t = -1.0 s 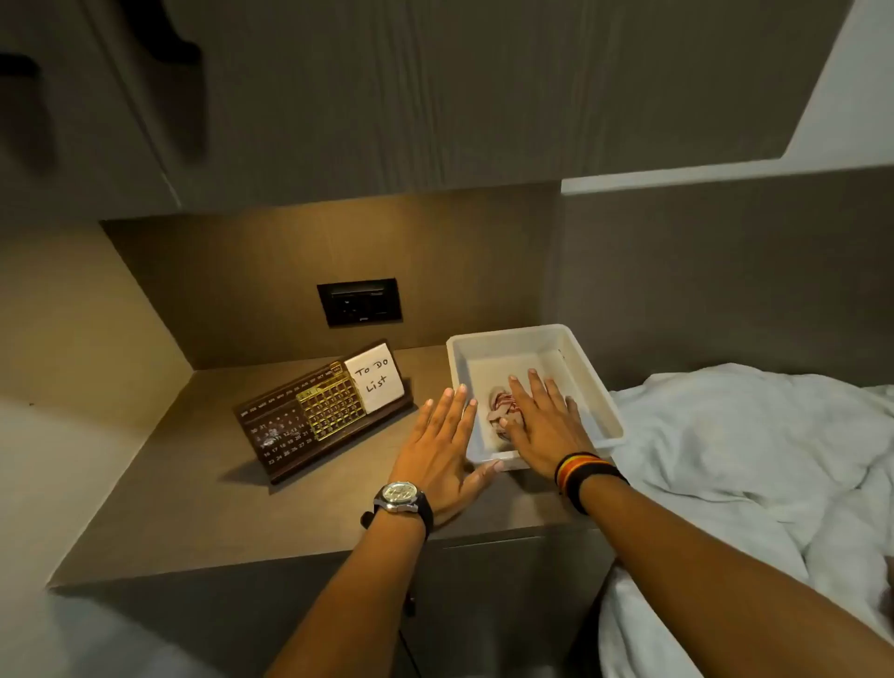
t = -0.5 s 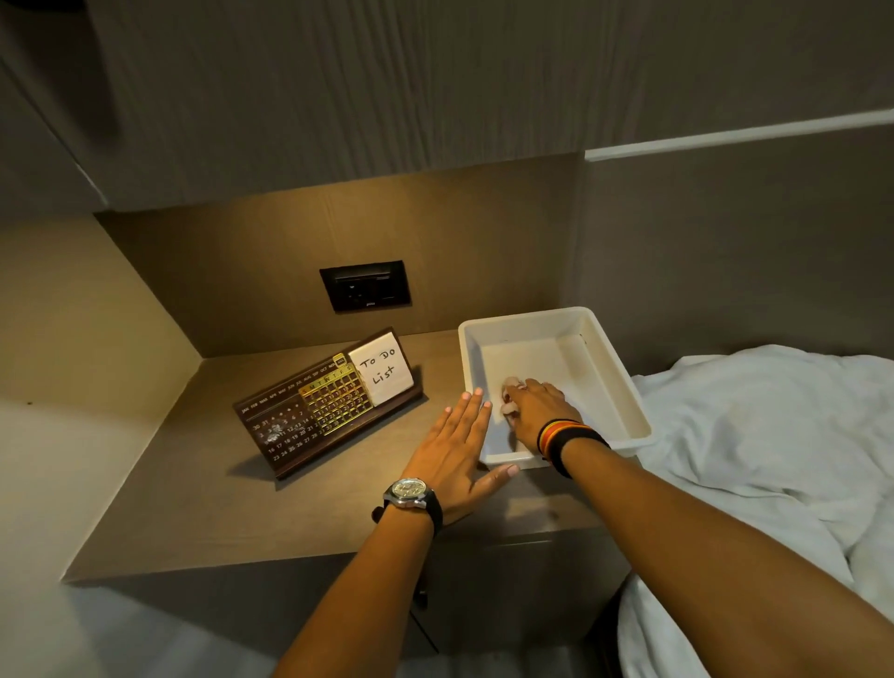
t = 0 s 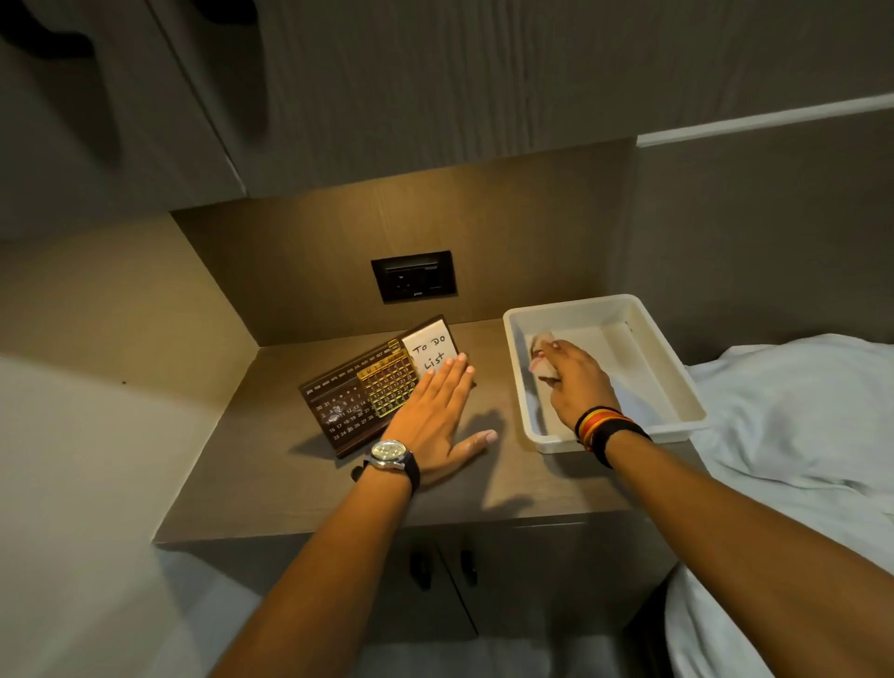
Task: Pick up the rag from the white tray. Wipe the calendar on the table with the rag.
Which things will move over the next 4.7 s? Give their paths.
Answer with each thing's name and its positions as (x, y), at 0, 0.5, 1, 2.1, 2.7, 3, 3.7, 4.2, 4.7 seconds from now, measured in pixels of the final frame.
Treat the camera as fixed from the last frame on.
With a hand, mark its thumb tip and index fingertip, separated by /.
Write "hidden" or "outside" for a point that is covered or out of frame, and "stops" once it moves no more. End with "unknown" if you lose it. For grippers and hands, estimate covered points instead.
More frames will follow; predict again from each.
red and white rag: (542, 359) (403, 370) (337, 398) (315, 403) (341, 390) (338, 409) (419, 353) (373, 389) (373, 357)
brown desk calendar with to-do note: (384, 386) (382, 385) (394, 381) (394, 377) (403, 374) (403, 373) (401, 379) (408, 372) (398, 377)
left hand: (493, 430)/(470, 366) (339, 441)/(353, 347) (323, 438)/(356, 344) (339, 426)/(355, 346) (343, 434)/(357, 349) (348, 435)/(360, 348) (361, 444)/(383, 337) stops
right hand: (560, 375)/(547, 341) (420, 398)/(421, 353) (342, 418)/(371, 384) (329, 446)/(331, 391) (357, 422)/(362, 369) (352, 447)/(349, 396) (421, 374)/(433, 342) (379, 416)/(393, 375) (388, 380)/(387, 347)

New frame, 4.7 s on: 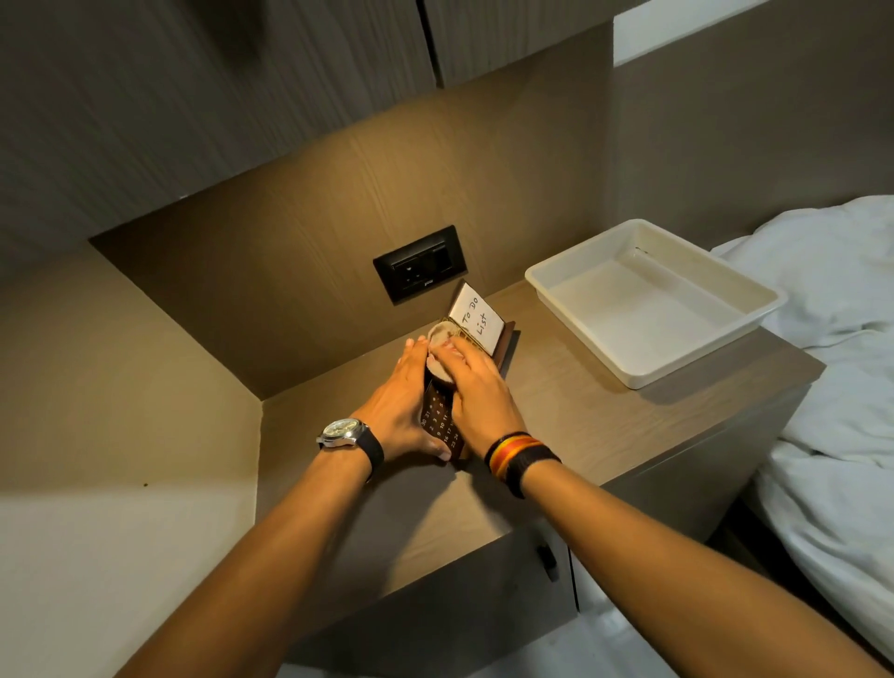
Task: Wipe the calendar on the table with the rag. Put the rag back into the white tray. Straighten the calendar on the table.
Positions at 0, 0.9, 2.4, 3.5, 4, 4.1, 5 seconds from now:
red and white rag: (443, 348) (437, 398) (565, 291) hidden (643, 307) stops
left hand: (458, 453)/(430, 332) (462, 446)/(426, 337) (491, 408)/(446, 299) (579, 355)/(509, 340) (466, 417)/(427, 429) (447, 411)/(424, 424) (375, 378)/(363, 395)
right hand: (455, 372)/(439, 338) (459, 442)/(431, 394) (593, 314)/(567, 275) (549, 308)/(530, 272) (512, 326)/(493, 312) (513, 327)/(496, 312) (517, 351)/(507, 325)

